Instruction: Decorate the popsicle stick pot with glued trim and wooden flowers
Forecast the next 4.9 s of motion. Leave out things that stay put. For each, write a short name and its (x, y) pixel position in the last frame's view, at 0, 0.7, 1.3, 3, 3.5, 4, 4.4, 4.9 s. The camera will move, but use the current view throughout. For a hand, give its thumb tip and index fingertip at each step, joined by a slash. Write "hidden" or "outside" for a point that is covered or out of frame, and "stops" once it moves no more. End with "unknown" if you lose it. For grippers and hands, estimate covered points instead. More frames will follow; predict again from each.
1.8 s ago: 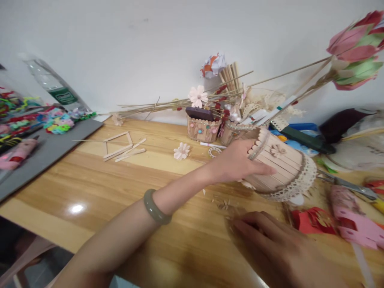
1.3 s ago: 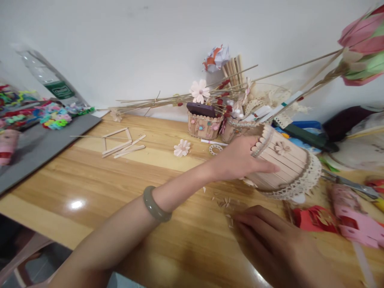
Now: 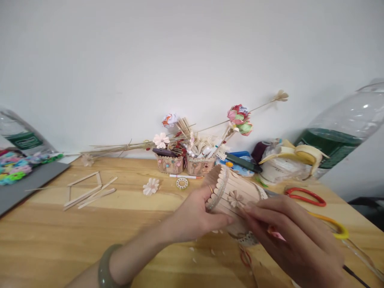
popsicle stick pot with lace trim: (235, 200) (236, 200) (237, 200) (241, 202) (236, 200) (220, 180) (213, 176) (211, 174)
thin wooden sliver: (240, 205) (243, 208) (246, 211) (246, 207) hidden hidden hidden hidden
left hand: (238, 224)/(237, 202) (240, 227)/(243, 205) (243, 232)/(249, 206) (243, 230)/(242, 205) (237, 226)/(234, 209) (221, 196)/(219, 183) (216, 188)/(215, 178) (214, 184)/(213, 177)
right hand: (249, 211)/(248, 214) (258, 218)/(251, 217) (261, 214)/(256, 217) (279, 241)/(249, 217) unknown

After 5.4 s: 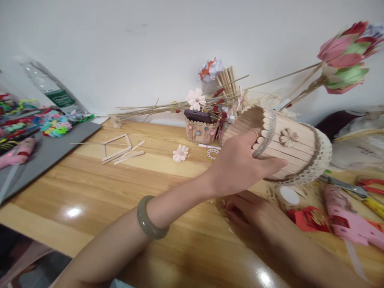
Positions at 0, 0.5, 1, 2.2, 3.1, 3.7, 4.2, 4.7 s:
popsicle stick pot with lace trim: (282, 145) (281, 146) (312, 156) (319, 161) (328, 163) (332, 164) (328, 162) (295, 138)
thin wooden sliver: hidden hidden (336, 178) (352, 176) (369, 182) (370, 184) outside hidden
left hand: (289, 159)/(283, 148) (292, 165)/(278, 142) (327, 193)/(305, 151) (341, 200)/(311, 154) (350, 206)/(323, 159) (356, 211)/(334, 160) (349, 203)/(315, 157) (314, 167)/(281, 133)
right hand: (231, 206)/(231, 216) (291, 206)/(285, 212) (357, 181)/(356, 185) outside/(376, 186) outside outside/(383, 192) unknown

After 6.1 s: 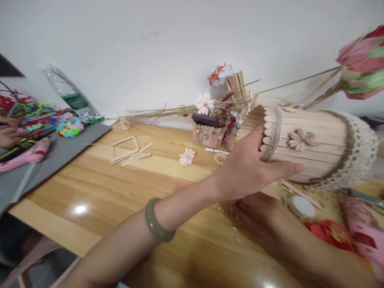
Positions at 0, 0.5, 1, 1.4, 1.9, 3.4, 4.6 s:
popsicle stick pot with lace trim: (309, 146) (306, 147) (311, 147) (334, 154) (352, 160) outside outside
thin wooden sliver: hidden hidden hidden (336, 191) (353, 184) outside outside
left hand: (348, 167)/(296, 144) (334, 169)/(301, 141) (331, 170)/(299, 144) (356, 194)/(313, 157) outside/(349, 166) unknown

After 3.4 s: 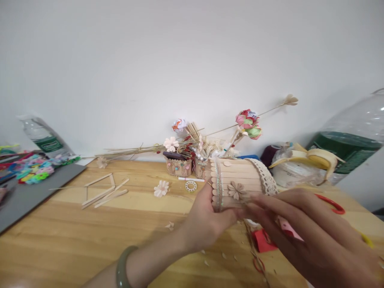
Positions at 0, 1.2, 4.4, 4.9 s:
popsicle stick pot with lace trim: (240, 184) (244, 188) (224, 170) (235, 181)
left hand: (255, 212)/(244, 181) (257, 216)/(251, 185) (229, 186)/(219, 166) (242, 200)/(226, 179)
right hand: (262, 206)/(253, 200) (279, 225)/(249, 208) unknown

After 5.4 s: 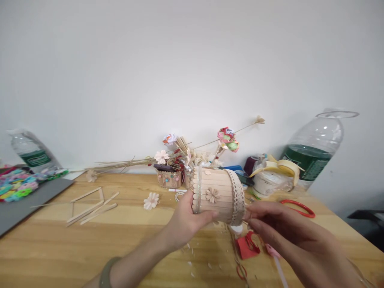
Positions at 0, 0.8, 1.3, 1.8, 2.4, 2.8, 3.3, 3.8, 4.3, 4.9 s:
popsicle stick pot with lace trim: (217, 194) (219, 192) (209, 187) (204, 184) (205, 186) (209, 190) (217, 194) (218, 195) (218, 200) (219, 201)
length of jute twine: (246, 280) (246, 280) (246, 280) (246, 280) (244, 283) (237, 270) (222, 238) (218, 237) (214, 241) (211, 245)
left hand: (221, 210)/(212, 191) (223, 213)/(221, 192) (217, 204)/(207, 187) (209, 199)/(199, 182) (210, 200)/(200, 183) (215, 204)/(206, 187) (228, 213)/(221, 194) (225, 214)/(219, 195) (221, 219)/(218, 194) (220, 210)/(218, 194)
right hand: (247, 220)/(241, 210) (237, 214)/(230, 211) (246, 206)/(246, 209) (252, 252)/(245, 247) outside unknown

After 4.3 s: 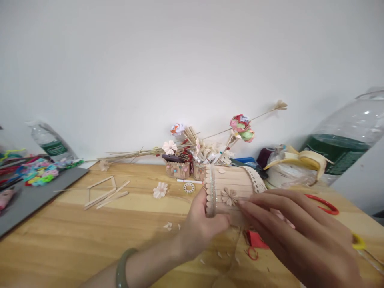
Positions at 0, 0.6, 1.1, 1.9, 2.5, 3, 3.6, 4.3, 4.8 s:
popsicle stick pot with lace trim: (233, 193) (233, 194) (232, 194) (232, 198) (234, 201) (233, 201) (234, 202) stops
length of jute twine: hidden (230, 246) (221, 245) (218, 248) hidden (218, 248) (220, 252) stops
left hand: (237, 213)/(233, 187) (235, 204)/(232, 187) (235, 203)/(231, 187) (231, 203)/(233, 188) (234, 208)/(235, 189) (233, 208)/(233, 190) (235, 212)/(235, 192) stops
right hand: (265, 211)/(243, 207) (254, 228)/(235, 211) (263, 231)/(234, 216) (245, 212)/(237, 213) (248, 211)/(241, 215) (246, 212)/(240, 219) (250, 212)/(241, 217) (253, 222)/(239, 217) (255, 223)/(240, 219)

